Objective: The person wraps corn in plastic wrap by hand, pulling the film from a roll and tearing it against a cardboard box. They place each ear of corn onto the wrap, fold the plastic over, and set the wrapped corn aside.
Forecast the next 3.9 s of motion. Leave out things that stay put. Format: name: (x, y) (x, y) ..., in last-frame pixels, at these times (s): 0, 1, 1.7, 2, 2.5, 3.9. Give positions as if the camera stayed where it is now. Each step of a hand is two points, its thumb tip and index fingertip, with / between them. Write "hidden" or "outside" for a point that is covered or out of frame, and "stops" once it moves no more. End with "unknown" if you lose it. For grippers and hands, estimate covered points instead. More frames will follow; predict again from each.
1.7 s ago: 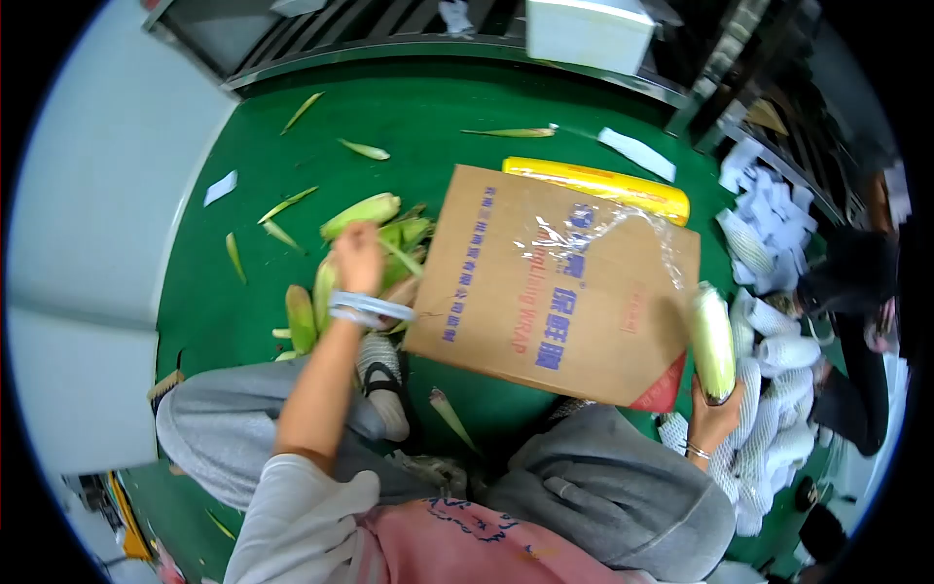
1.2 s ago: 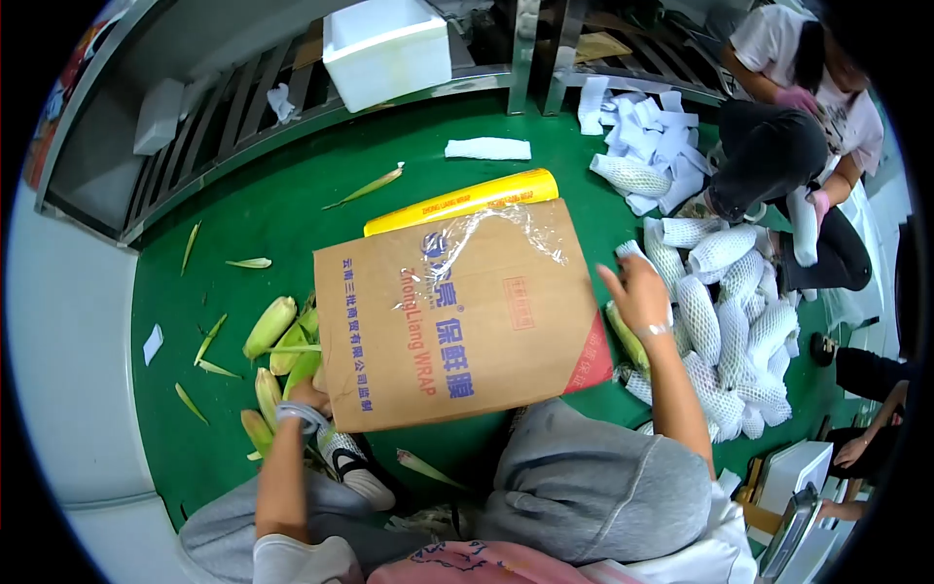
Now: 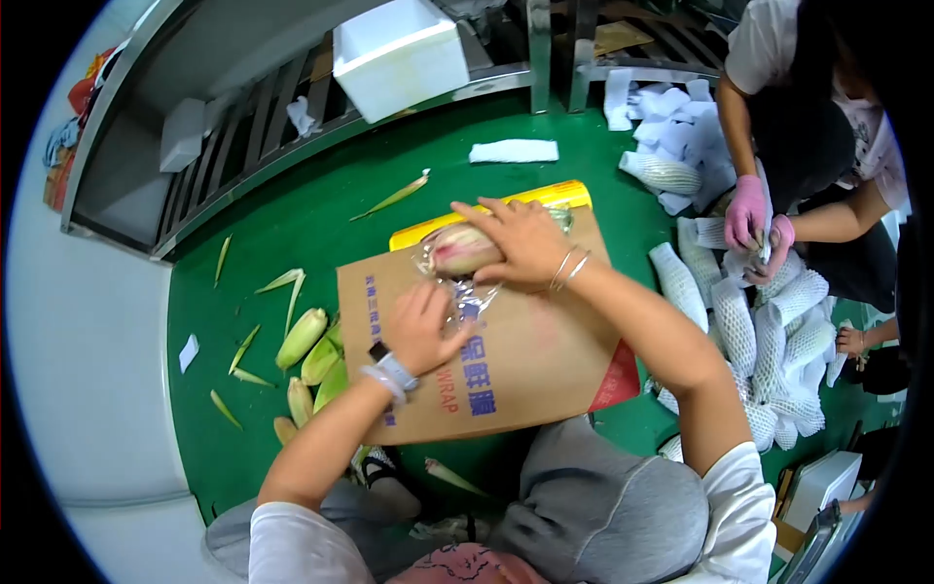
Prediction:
purple-tinged ear of corn: (467, 250) (491, 293) (398, 479) (400, 389) (481, 390) (609, 420)
long green ear of corn: (331, 385) (331, 385) (331, 385) (331, 385) (331, 385) (494, 247)
left hand: (462, 306)/(444, 284) (518, 357)/(510, 279) (380, 493)/(430, 475) (348, 386)/(377, 342) (409, 368)/(402, 376) (468, 280)/(464, 222)
right hand: (480, 275)/(463, 208) (492, 226)/(493, 206) (513, 254)/(522, 237) (446, 411)/(431, 377) (516, 405)/(499, 377) (644, 280)/(649, 304)

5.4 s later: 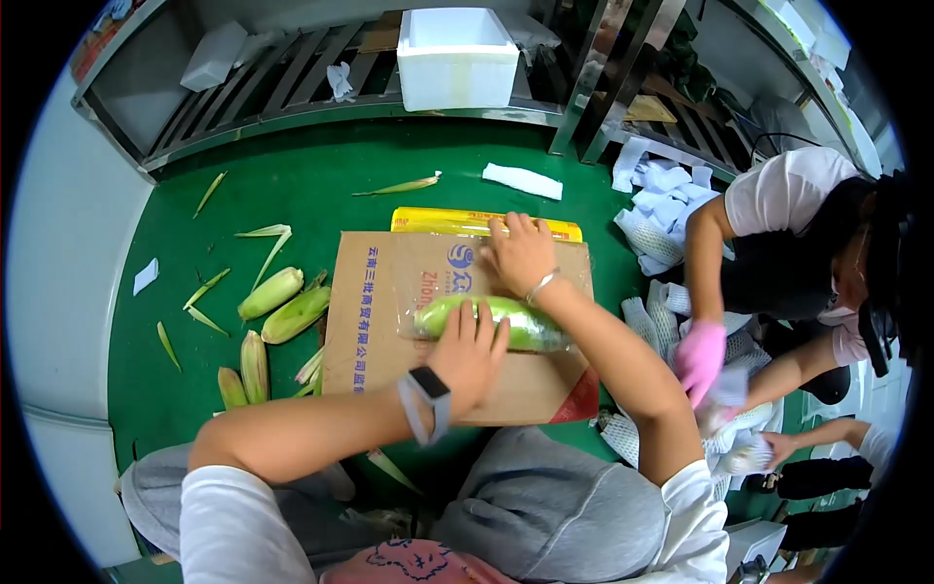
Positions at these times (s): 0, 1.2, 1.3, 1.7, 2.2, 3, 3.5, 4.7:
long green ear of corn: (489, 321) (382, 335) (387, 334) (520, 379) (631, 402) (587, 429) stops
plump green ear of corn: (296, 314) (296, 314) (296, 314) (296, 314) (297, 293) (504, 266) (498, 247) (501, 393)
left hand: (488, 363)/(496, 316) (361, 359)/(386, 320) (390, 353)/(374, 306) (401, 315)/(400, 322) (298, 321)/(282, 287) (471, 289)/(493, 238) (400, 314)/(394, 309) (470, 415)/(474, 383)
right hand: (491, 253)/(498, 228) (402, 436)/(379, 390) (414, 435)/(402, 378) (582, 371)/(593, 350) (643, 387)/(665, 379) (541, 260)/(535, 256) (494, 278)/(503, 231) (512, 271)/(513, 267)

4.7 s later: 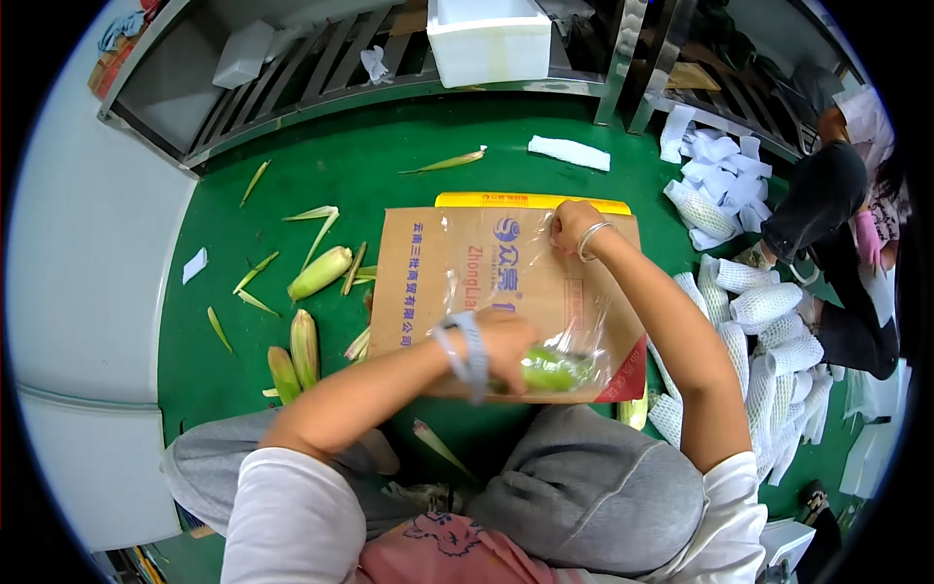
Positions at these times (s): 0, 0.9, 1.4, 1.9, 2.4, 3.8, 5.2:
plump green ear of corn: (546, 368) (431, 351) (651, 338) (660, 382) (665, 421) (665, 421) hidden
yellow-green ear of corn: (305, 347) (305, 347) (302, 305) (301, 263) (554, 235) (547, 270) (505, 358)
left hand: (513, 390)/(519, 358) (409, 309)/(381, 284) (324, 291)/(301, 286) (323, 290)/(289, 274) (515, 261)/(532, 206) (555, 316)/(555, 261) (476, 310)/(464, 312)
right hand: (559, 244)/(560, 239) (463, 395)/(464, 337) (643, 384)/(679, 359) (628, 318)/(648, 320) (683, 297)/(680, 321) (565, 211)/(573, 197) (549, 364)/(539, 329)

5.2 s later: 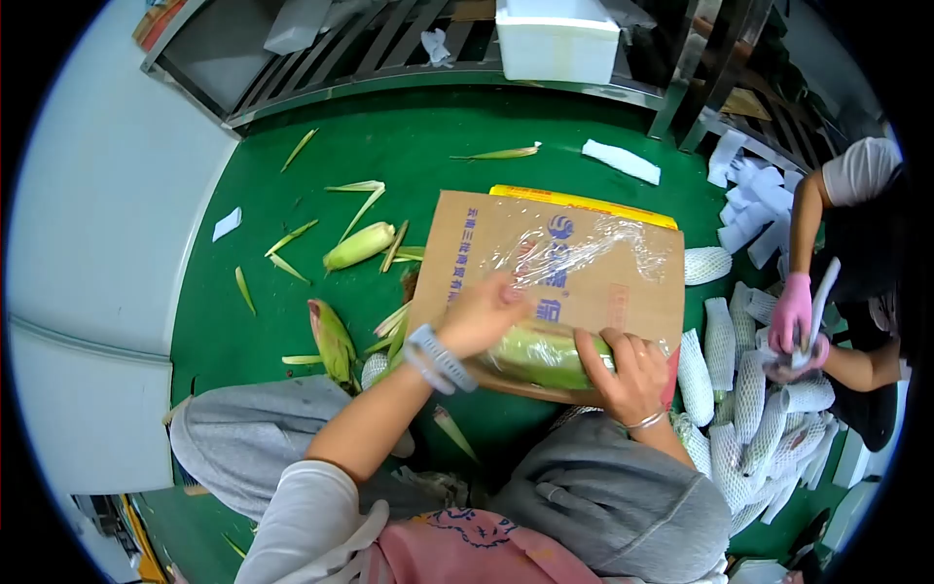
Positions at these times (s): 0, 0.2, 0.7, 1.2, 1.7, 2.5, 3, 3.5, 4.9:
yellow-green ear of corn: (547, 355) (610, 358) (690, 358) hidden hidden hidden hidden hidden hidden
short pale ear of corn: (359, 245) (359, 245) (377, 238) (604, 201) (601, 246) (577, 350) (611, 296) (429, 408) (712, 385)
left hand: (527, 304)/(513, 305) (474, 245)/(482, 259) (374, 261)/(356, 237) (571, 229)/(578, 174) (560, 289)/(566, 235) (554, 413)/(555, 387) (586, 331)/(591, 301) (404, 393)/(457, 403) (344, 338)/(318, 352)
right hand: (591, 367)/(591, 330) (640, 376)/(670, 345) (689, 352)/(707, 339) (668, 303)/(660, 309) (598, 274)/(606, 215) (574, 340)/(579, 303) (617, 249)/(617, 242) (600, 304)/(601, 281) (707, 418)/(729, 414)

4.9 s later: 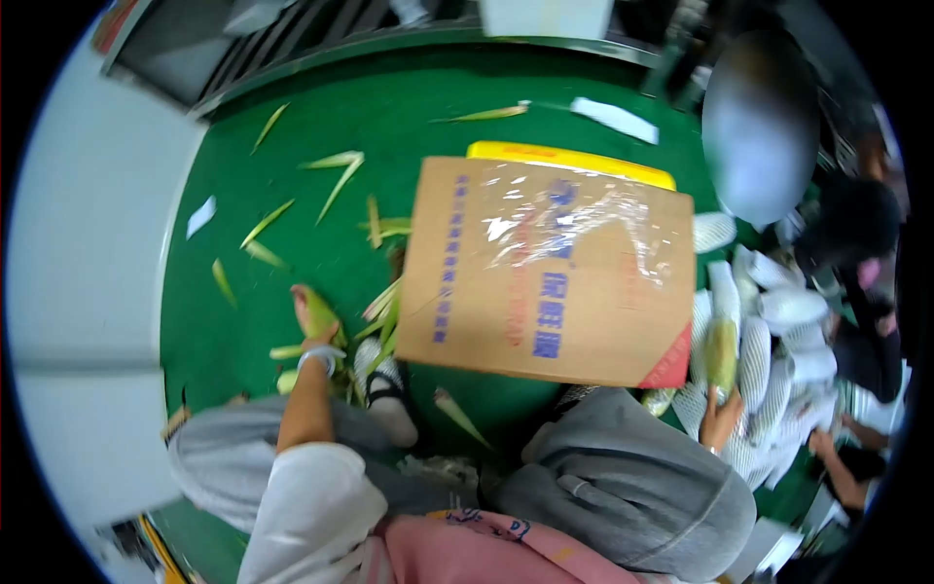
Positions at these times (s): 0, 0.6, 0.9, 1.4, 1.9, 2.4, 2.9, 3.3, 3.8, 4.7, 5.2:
red-tipped green ear of corn: (317, 317) (538, 162) (602, 214) (589, 197) (580, 338) (588, 235) (418, 391) (503, 285) (600, 384) (717, 373) (717, 373)
yellow plastic wrap roll: (572, 161) (572, 161) (572, 161) (572, 161) (572, 161) (572, 161) (572, 161) (572, 161) (572, 161) (568, 137) (573, 250)
left hand: (332, 324)/(307, 342) (509, 206)/(493, 141) (563, 223)/(588, 178) (485, 259)/(472, 251) (575, 382)/(568, 351) (608, 270)/(611, 227) (445, 404)/(491, 385) (538, 304)/(527, 232) (598, 318)/(585, 318) (455, 111)/(456, 114) (444, 271)/(433, 243)
right hand: (716, 388)/(738, 385) (654, 292)/(648, 303) (687, 217)/(675, 207) (601, 234)/(607, 182) (570, 320)/(562, 278) (618, 202)/(617, 190) (612, 244)/(620, 215) (528, 386)/(518, 341) (677, 375)/(690, 356) (683, 160)/(676, 164) (730, 293)/(712, 286)

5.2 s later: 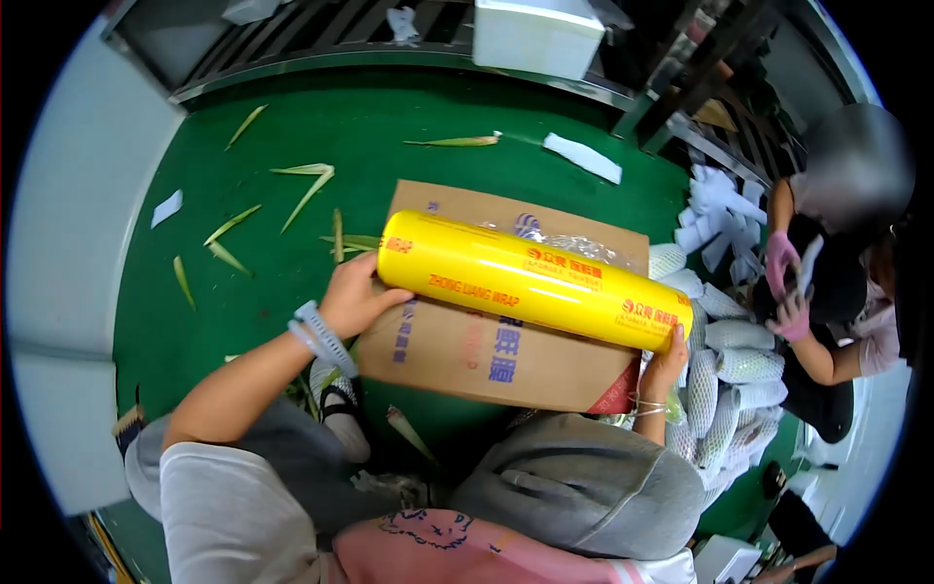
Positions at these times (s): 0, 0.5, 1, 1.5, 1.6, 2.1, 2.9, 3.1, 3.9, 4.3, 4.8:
light green ear of corn: hidden (259, 386) (259, 386) (259, 386) (259, 386) (259, 386) (259, 386) (259, 386) (242, 397) (218, 326) (426, 116)
yellow plastic wrap roll: (534, 280) (533, 292) (516, 360) (556, 344) (560, 325) (568, 299) (540, 320) (546, 316) (562, 257) (546, 227) (542, 180)
loose corn husk leaf: (458, 142) (458, 142) (470, 140) (364, 217) (343, 226) (330, 236) stops
bunch of corn husk scraps: (343, 317) (343, 317) (343, 317) (343, 317) (343, 317) (304, 312) (261, 305) (266, 313) stops
left hand: (411, 291)/(402, 263) (372, 304)/(382, 315) (448, 157)/(449, 128) (355, 238)/(350, 228) (350, 269)/(344, 237) (328, 326)/(339, 314) (317, 351)/(319, 327) (369, 378)/(368, 378) (250, 380)/(270, 387) (229, 330)/(216, 304) (428, 102)/(435, 117)
right hand: (680, 326)/(663, 319) (665, 349)/(647, 343) (662, 387)/(646, 371) (679, 377)/(664, 356) (679, 372)/(664, 351) (676, 366)/(663, 343) (664, 379)/(651, 358) (661, 369)/(649, 352) (646, 327)/(631, 323) (675, 229)/(664, 247) (645, 191)/(636, 198)

